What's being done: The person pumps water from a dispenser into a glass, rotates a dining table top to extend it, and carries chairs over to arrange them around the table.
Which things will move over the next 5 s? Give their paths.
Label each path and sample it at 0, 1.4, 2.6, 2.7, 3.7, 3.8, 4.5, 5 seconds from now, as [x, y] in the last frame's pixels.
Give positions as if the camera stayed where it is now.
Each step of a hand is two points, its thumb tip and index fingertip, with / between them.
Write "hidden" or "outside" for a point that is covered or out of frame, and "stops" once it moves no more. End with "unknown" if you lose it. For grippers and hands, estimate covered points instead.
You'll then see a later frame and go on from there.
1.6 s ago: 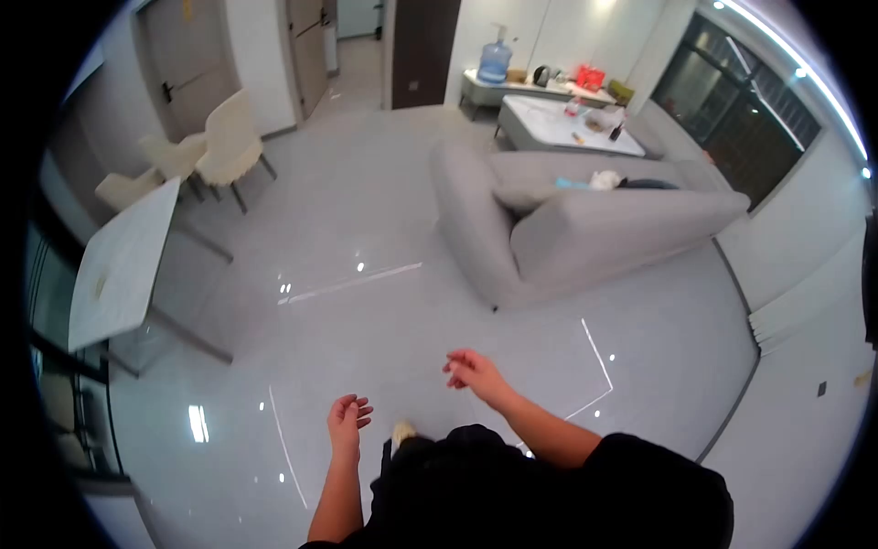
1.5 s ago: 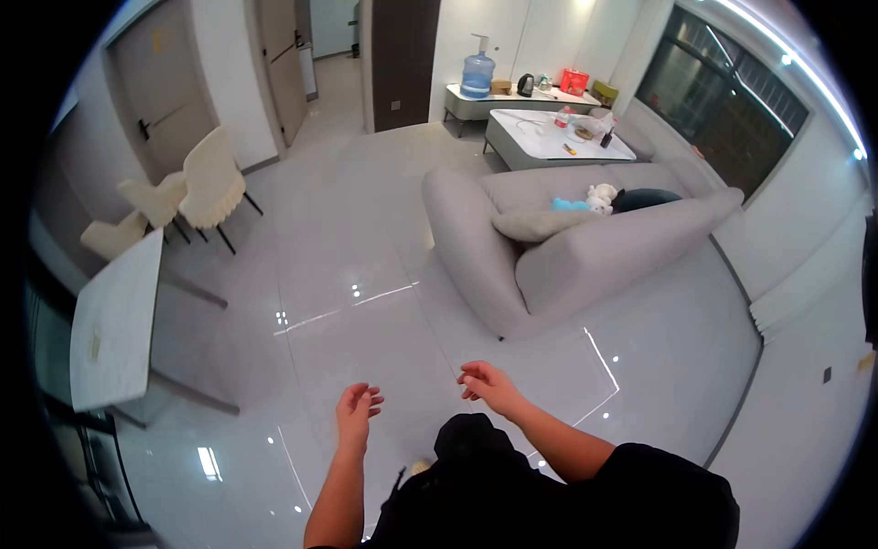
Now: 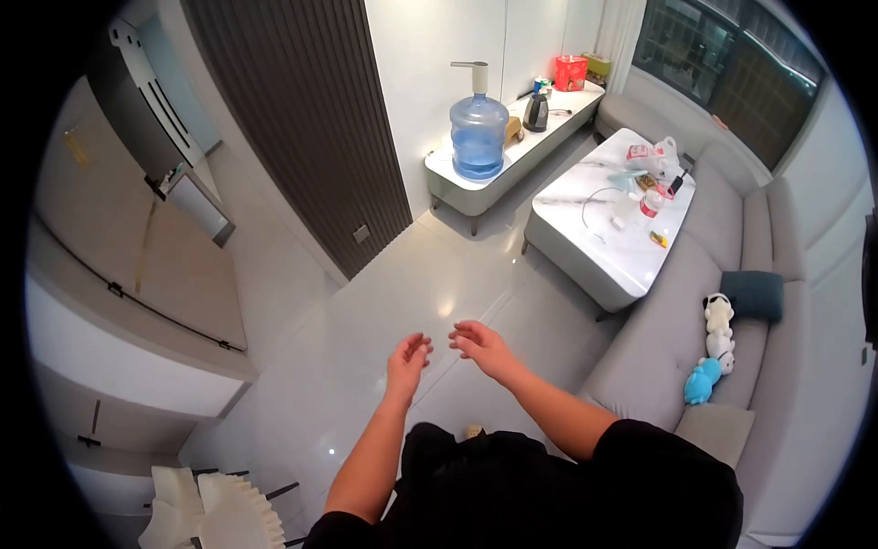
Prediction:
textured clear glass mug: hidden [448, 149] [440, 89] [442, 85] [455, 79] [457, 78] [448, 80] [446, 78]
left hand: [423, 345]/[422, 335] [443, 146]/[440, 149] [435, 87]/[435, 91] [437, 82]/[438, 86] [461, 62]/[463, 53] [447, 66]/[447, 62] [441, 75]/[444, 82] [441, 73]/[444, 78]
right hand: [460, 336]/[456, 325] [446, 149]/[446, 157] [444, 89]/[446, 93] [445, 85]/[446, 90] [460, 80]/[457, 83] [459, 81]/[457, 86] [453, 82]/[451, 87] [451, 80]/[450, 85]

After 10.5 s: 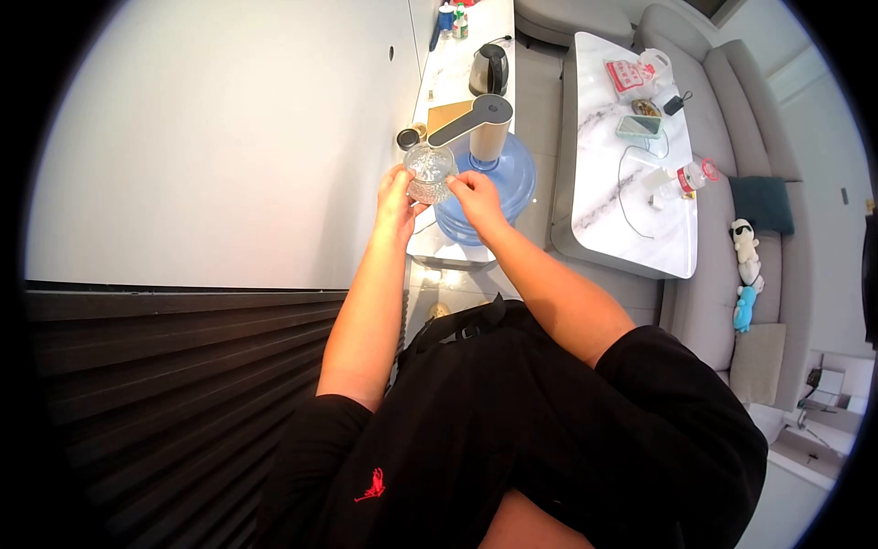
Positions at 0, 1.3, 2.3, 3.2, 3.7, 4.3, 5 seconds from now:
textured clear glass mug: [429, 173] [434, 175] [428, 184] [425, 271] [470, 321] [498, 385] [464, 345]
left hand: [411, 172]/[410, 165] [414, 170]/[419, 164] [409, 187]/[412, 177] [395, 388]/[322, 284] [309, 447]/[361, 281] [364, 535]/[382, 307] outside/[321, 263]
right hand: [449, 182]/[454, 189] [479, 140]/[486, 135] [467, 187]/[474, 167] [631, 343]/[590, 349] [686, 469]/[670, 405] [700, 520]/[688, 437] [768, 508]/[745, 408]

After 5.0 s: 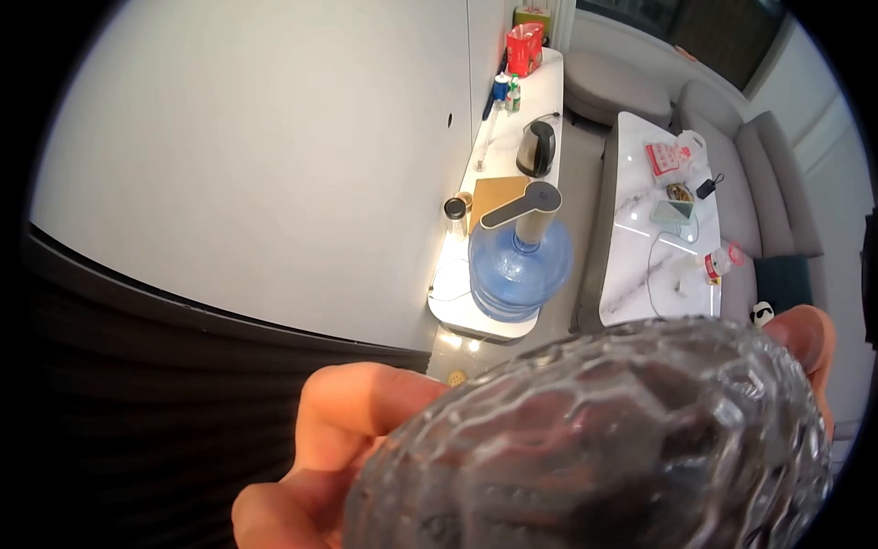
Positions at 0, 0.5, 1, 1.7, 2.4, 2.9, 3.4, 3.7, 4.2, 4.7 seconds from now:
textured clear glass mug: [597, 442] [654, 467] [776, 468] hidden [453, 306] [446, 297] [448, 287] stops
left hand: outside/[459, 370] outside/[443, 338] outside/[431, 264] outside/[438, 173] [432, 323]/[424, 295] [434, 296]/[433, 290] [444, 287]/[434, 281] [437, 310]/[431, 309] [546, 393]/[547, 387] [632, 541]/[633, 533]
right hand: [727, 529]/[717, 475] [778, 523]/[769, 465] unknown

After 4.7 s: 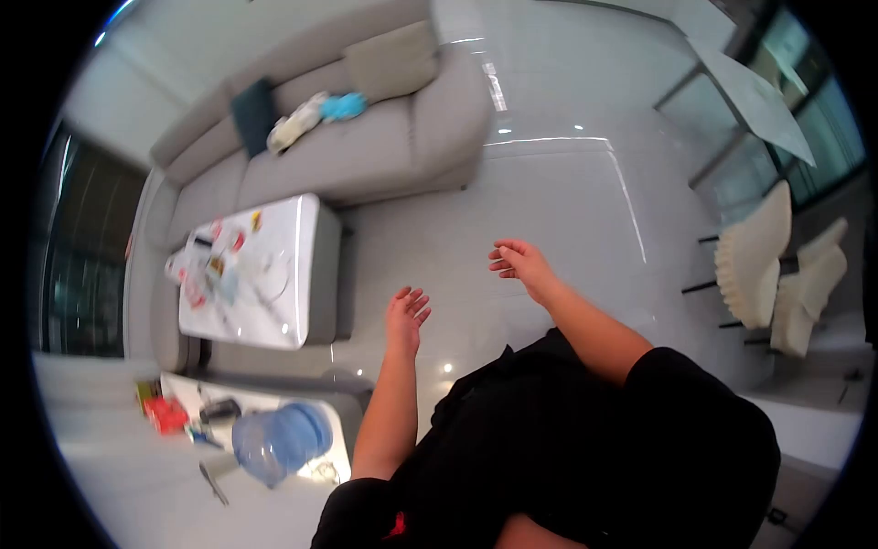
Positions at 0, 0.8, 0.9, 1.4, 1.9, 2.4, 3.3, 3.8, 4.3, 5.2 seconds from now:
white marble dining table: [755, 100] [755, 100] [755, 100] [755, 100] [755, 100] [755, 100] [746, 95] [747, 92] [742, 73] [715, 42]
left hand: [406, 298]/[408, 290] [634, 96]/[626, 98] [638, 80]/[630, 81] [651, 46]/[647, 42] [638, 25]/[636, 22] [666, 30]/[667, 35] [707, 61]/[706, 67] [705, 60]/[706, 67] [693, 41]/[695, 49] [662, 16]/[663, 22]
right hand: [502, 250]/[494, 247] [669, 106]/[663, 107] [674, 94]/[669, 94] [673, 55]/[668, 55] [658, 21]/[655, 23] [684, 35]/[682, 37] [738, 106]/[734, 109] [738, 107]/[735, 109] [721, 79]/[718, 81] [670, 34]/[670, 37]

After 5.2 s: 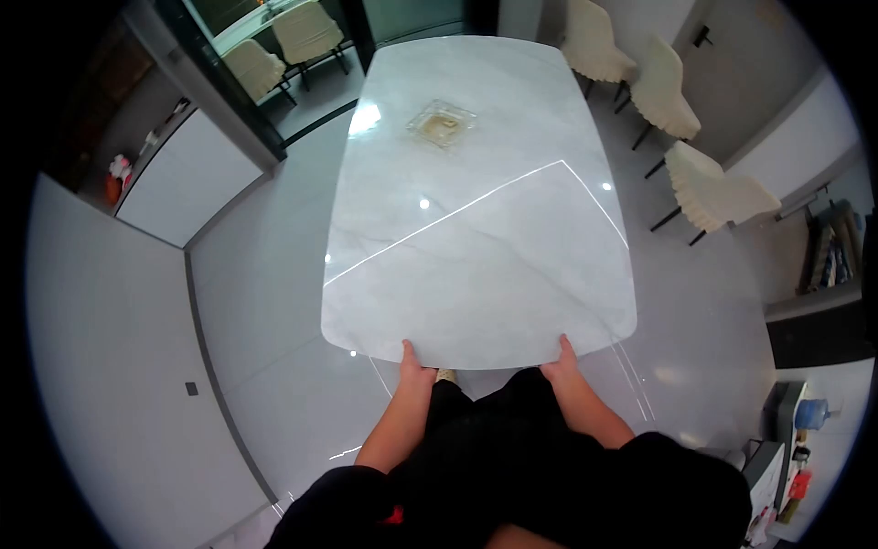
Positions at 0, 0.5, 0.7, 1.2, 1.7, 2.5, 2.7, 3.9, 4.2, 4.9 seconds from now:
white marble dining table: [473, 178] [441, 195] [428, 198] [408, 208] [404, 205] [398, 215] [398, 221] [421, 204] stops
left hand: [403, 342]/[419, 335] [343, 350]/[361, 347] [316, 346]/[334, 345] [275, 337]/[293, 339] [271, 337]/[286, 339] [251, 332]/[251, 338] [245, 335]/[243, 340] [181, 263]/[191, 262] [187, 216]/[196, 218] [266, 110]/[275, 116]
right hand: [558, 334]/[545, 329] [492, 379]/[481, 368] [459, 389]/[451, 377] [389, 397]/[385, 387] [387, 399]/[384, 390] [459, 422]/[461, 423] [479, 411]/[497, 416] [214, 267]/[222, 258] [231, 213]/[241, 208] [272, 153]/[282, 157]

